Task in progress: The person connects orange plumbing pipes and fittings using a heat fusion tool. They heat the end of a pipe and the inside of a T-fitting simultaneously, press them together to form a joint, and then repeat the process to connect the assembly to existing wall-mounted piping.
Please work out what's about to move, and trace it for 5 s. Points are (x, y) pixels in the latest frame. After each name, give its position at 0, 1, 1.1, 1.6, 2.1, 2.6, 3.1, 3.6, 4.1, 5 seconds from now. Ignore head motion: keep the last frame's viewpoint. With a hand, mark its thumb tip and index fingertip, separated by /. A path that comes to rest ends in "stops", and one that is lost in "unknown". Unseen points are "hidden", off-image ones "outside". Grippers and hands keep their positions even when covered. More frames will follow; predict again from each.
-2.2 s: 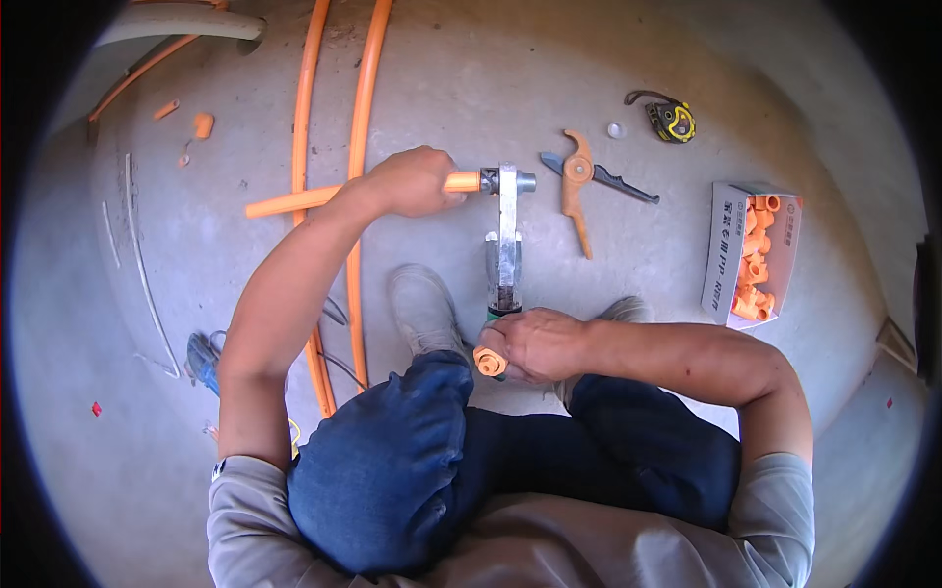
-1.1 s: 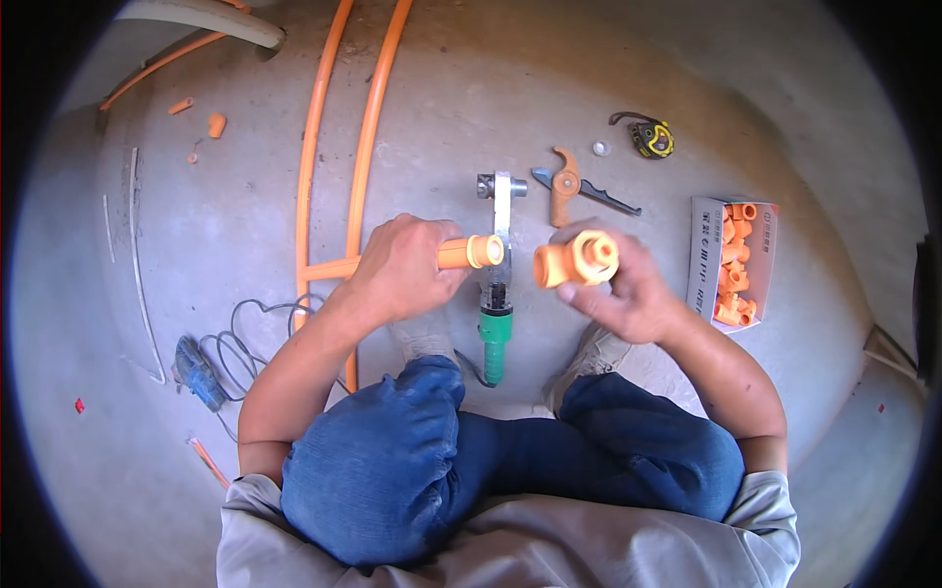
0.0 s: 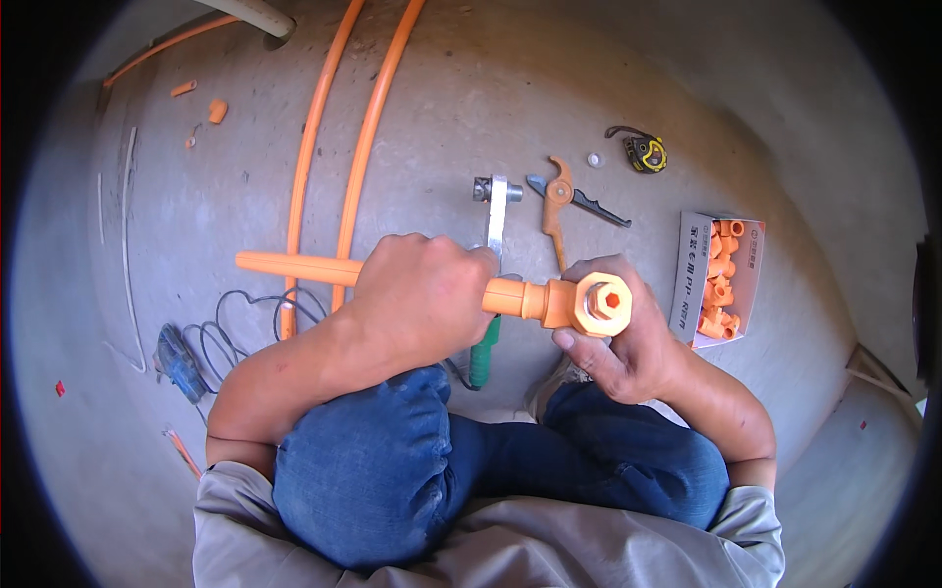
short orange pipe: (397, 281) (400, 273) (400, 273) (398, 270) (395, 270) (491, 121) (828, 131) (830, 225) (850, 252) (847, 254)
orange elbow fitting with plug: (592, 304) (613, 312) (613, 312) (610, 307) (602, 304) outside hidden hidden hidden hidden
left hand: (468, 290)/(457, 282) (493, 301)/(488, 281) (494, 300)/(489, 280) (497, 282)/(491, 278) (494, 281)/(488, 278) (649, 25)/(624, 16) unknown
right hand: (562, 333)/(574, 280) (570, 339)/(593, 278) (571, 339)/(592, 277) (572, 334)/(590, 274) (568, 329)/(585, 274) (632, 197)/(662, 49) (865, 130)/(756, 104) (871, 227)/(777, 199) (888, 268)/(797, 235) (887, 221)/(799, 205)

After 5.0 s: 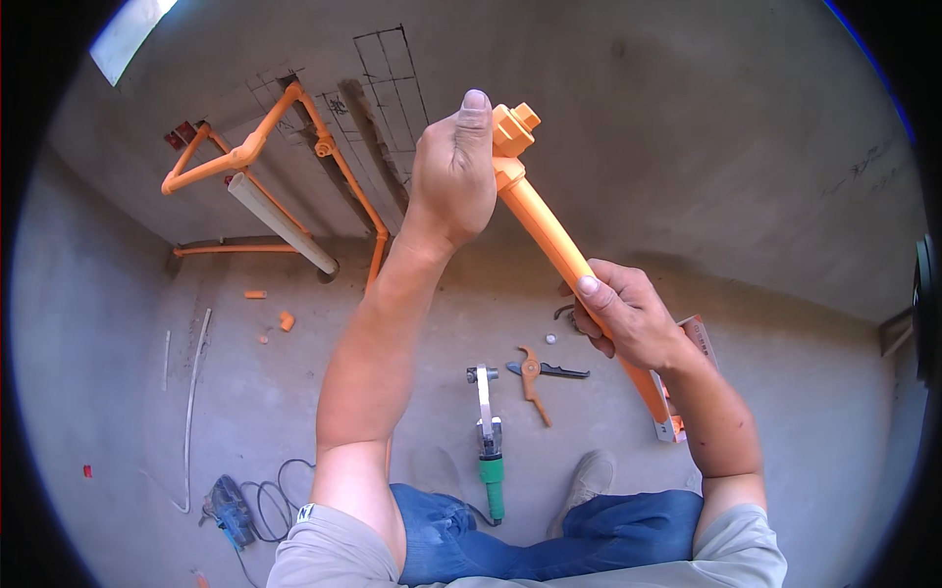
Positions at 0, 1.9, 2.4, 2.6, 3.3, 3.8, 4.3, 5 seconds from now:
short orange pipe: (595, 297) (587, 303) (579, 321) (606, 286) (649, 272) (636, 265) (589, 310) (598, 313)
orange elbow fitting with plug: (508, 140) (501, 160) (509, 182) (529, 159) (540, 172) (558, 146) (543, 166) (567, 169)
left hand: (478, 87)/(510, 146) (465, 96)/(528, 142) (485, 110)/(540, 174) (462, 94)/(559, 118) (583, 178)/(568, 160) (499, 109)/(527, 125) (494, 111)/(571, 123) (528, 115)/(577, 155)
right hand: (581, 267)/(568, 298) (559, 291)/(570, 283) (549, 300)/(554, 296) (573, 266)/(590, 252) (607, 260)/(624, 224) (604, 233)/(612, 224) (580, 265)/(557, 281) (601, 260)/(565, 289)

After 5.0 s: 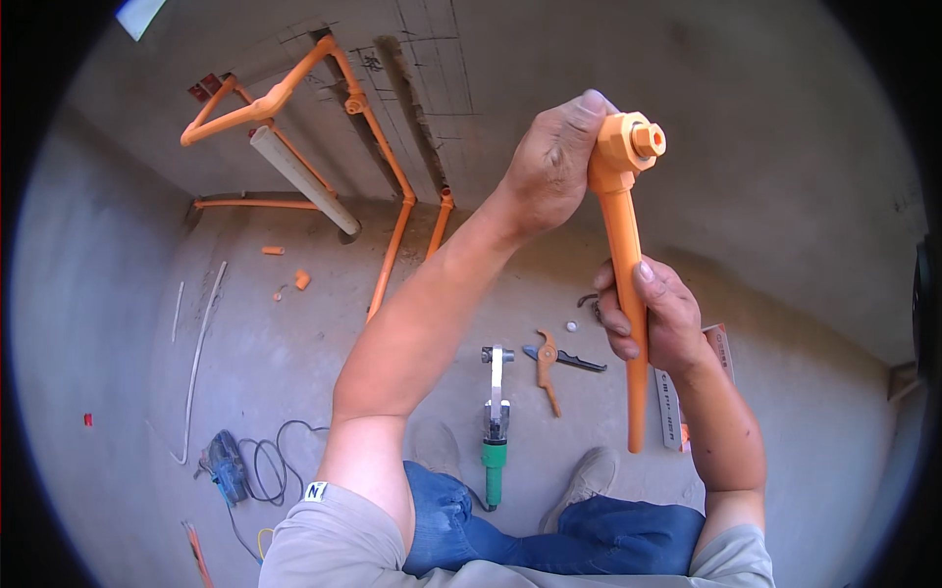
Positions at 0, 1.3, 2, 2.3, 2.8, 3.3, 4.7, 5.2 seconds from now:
orange elbow fitting with plug: (621, 150) (631, 161) (629, 154) (636, 155) (632, 153) (644, 156) (590, 152) (607, 150)
left hand: (585, 83)/(633, 136) (599, 95)/(636, 160) (596, 85)/(634, 152) (602, 85)/(637, 154) (599, 74)/(631, 150) (639, 125)/(647, 139) (585, 83)/(594, 149) (588, 80)/(614, 149)
right hand: (645, 254)/(602, 280) (639, 261)/(605, 276) (634, 260)/(595, 269) (636, 261)/(598, 267) (620, 269)/(589, 263) (628, 274)/(599, 271) (616, 250)/(595, 281) (629, 255)/(605, 283)

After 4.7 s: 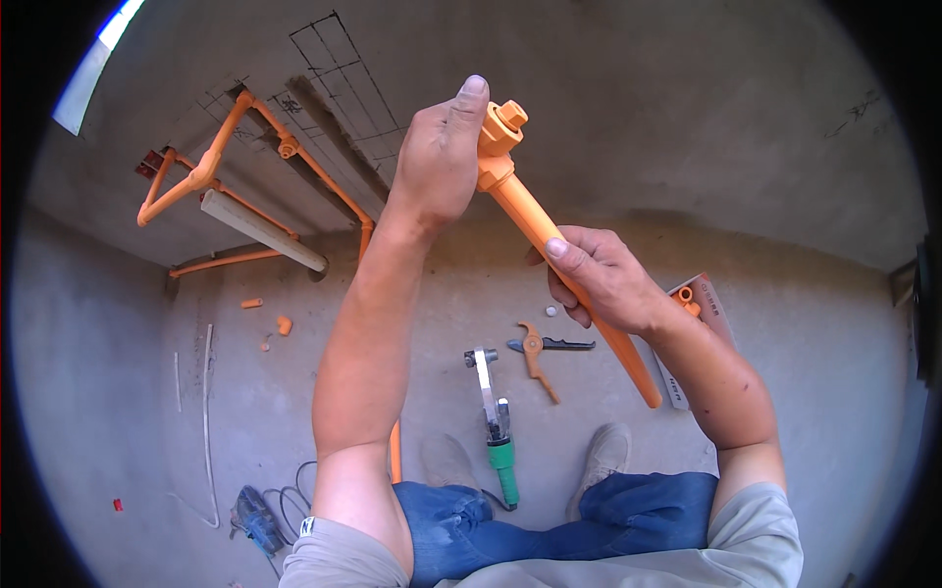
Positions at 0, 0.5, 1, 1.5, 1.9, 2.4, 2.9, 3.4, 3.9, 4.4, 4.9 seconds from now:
short orange pipe: (580, 287) (596, 290) (565, 297) (554, 323) (582, 287) (587, 290) (582, 297) (588, 298) (596, 273) (530, 311) (575, 281)
orange elbow fitting with plug: (497, 140) (511, 133) (504, 131) (540, 127) (511, 132) (511, 137) (515, 127) (533, 123) (546, 134) (557, 145) (546, 227)
green-handled heat fusion tool: (496, 431) (496, 431) (496, 431) (496, 431) (496, 431) (496, 431) (496, 431) (496, 431) (496, 431) (508, 430) (453, 335)
left hand: (470, 72)/(505, 134) (465, 69)/(521, 129) (450, 85)/(514, 121) (487, 76)/(540, 134) (470, 84)/(528, 112) (459, 88)/(523, 114) (477, 72)/(524, 120) (553, 129)/(546, 109) (481, 365)/(459, 362) (528, 481)/(528, 478) (460, 402)/(463, 392)
right hand: (550, 232)/(541, 267) (562, 234)/(550, 267) (548, 231)/(539, 262) (581, 228)/(568, 253) (552, 238)/(559, 263) (552, 245)/(557, 266) (557, 223)/(544, 266) (583, 225)/(551, 265) (608, 198)/(592, 209) (556, 255)/(560, 258) (559, 249)/(566, 241)

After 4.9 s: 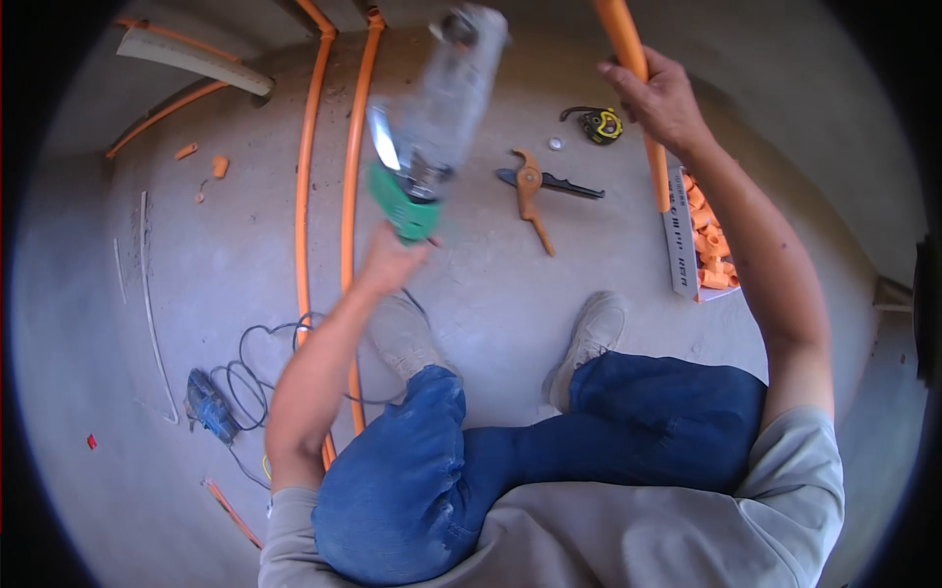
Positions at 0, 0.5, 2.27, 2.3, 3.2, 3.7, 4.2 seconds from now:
short orange pipe: (648, 96) (628, 189) (553, 131) stops
orange elbow fitting with plug: (592, 32) (551, 87) (506, 96) stops
green-handled heat fusion tool: (424, 159) (225, 168) (212, 311) (207, 320) (184, 354) (239, 235) (189, 367)
long orange pipe with elbow end: (347, 243) (347, 243) (330, 206) (331, 211) (333, 260) (321, 217) (348, 160)
left hand: (429, 245)/(433, 232) (255, 240)/(257, 237) (264, 330)/(261, 338) (265, 334)/(263, 343) (250, 375)/(250, 383) (276, 266)/(273, 276) (243, 405)/(236, 414)
right hand: (601, 63)/(605, 60) (588, 151)/(599, 143) (358, 170)/(379, 171) (359, 171)/(380, 172) (359, 176)/(375, 178) (367, 117)/(388, 120) (365, 112)/(380, 113)

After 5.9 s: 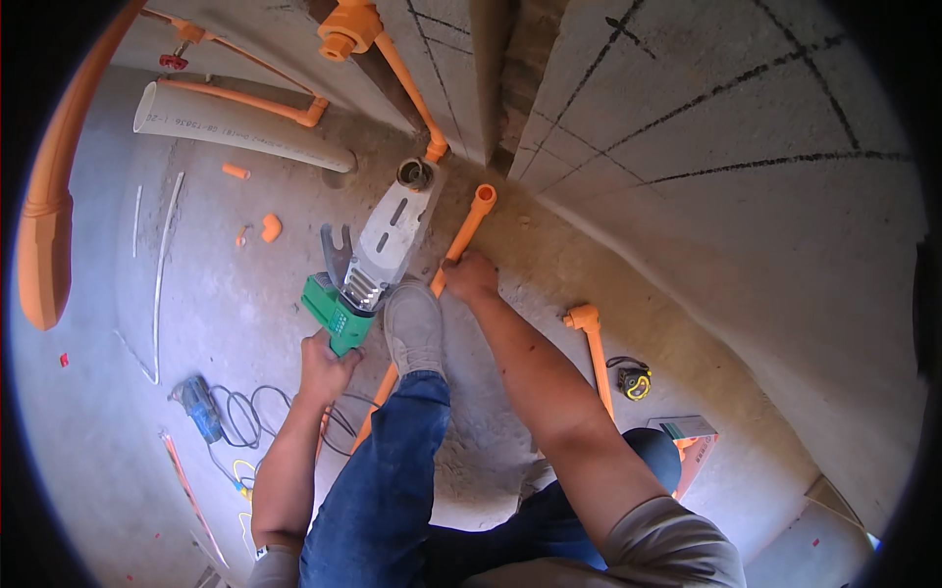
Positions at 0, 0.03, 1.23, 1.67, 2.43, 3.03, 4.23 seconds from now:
short orange pipe: (602, 379) (602, 379) (602, 379) (602, 379) (602, 379) (611, 424) (430, 188)
orange elbow fitting with plug: (583, 318) (583, 318) (583, 318) (583, 318) (583, 318) (590, 336) (793, 130)
green-handled heat fusion tool: (365, 276) (366, 277) (365, 279) (367, 278) (386, 270) (391, 260) (412, 257)
long orange pipe with elbow end: (391, 375) (392, 375) (392, 382) (384, 383) (372, 401) stops
left hand: (357, 348)/(349, 335) (357, 348)/(349, 335) (358, 347)/(348, 332) (354, 344)/(346, 327) (356, 333)/(354, 318) (359, 305)/(350, 291) (365, 306)/(358, 286)
right hand: (441, 256)/(457, 262) (443, 254)/(458, 261) (448, 254)/(466, 261) (444, 256)/(460, 262) (617, 410)/(629, 403) (596, 390)/(615, 383) (384, 177)/(411, 154)

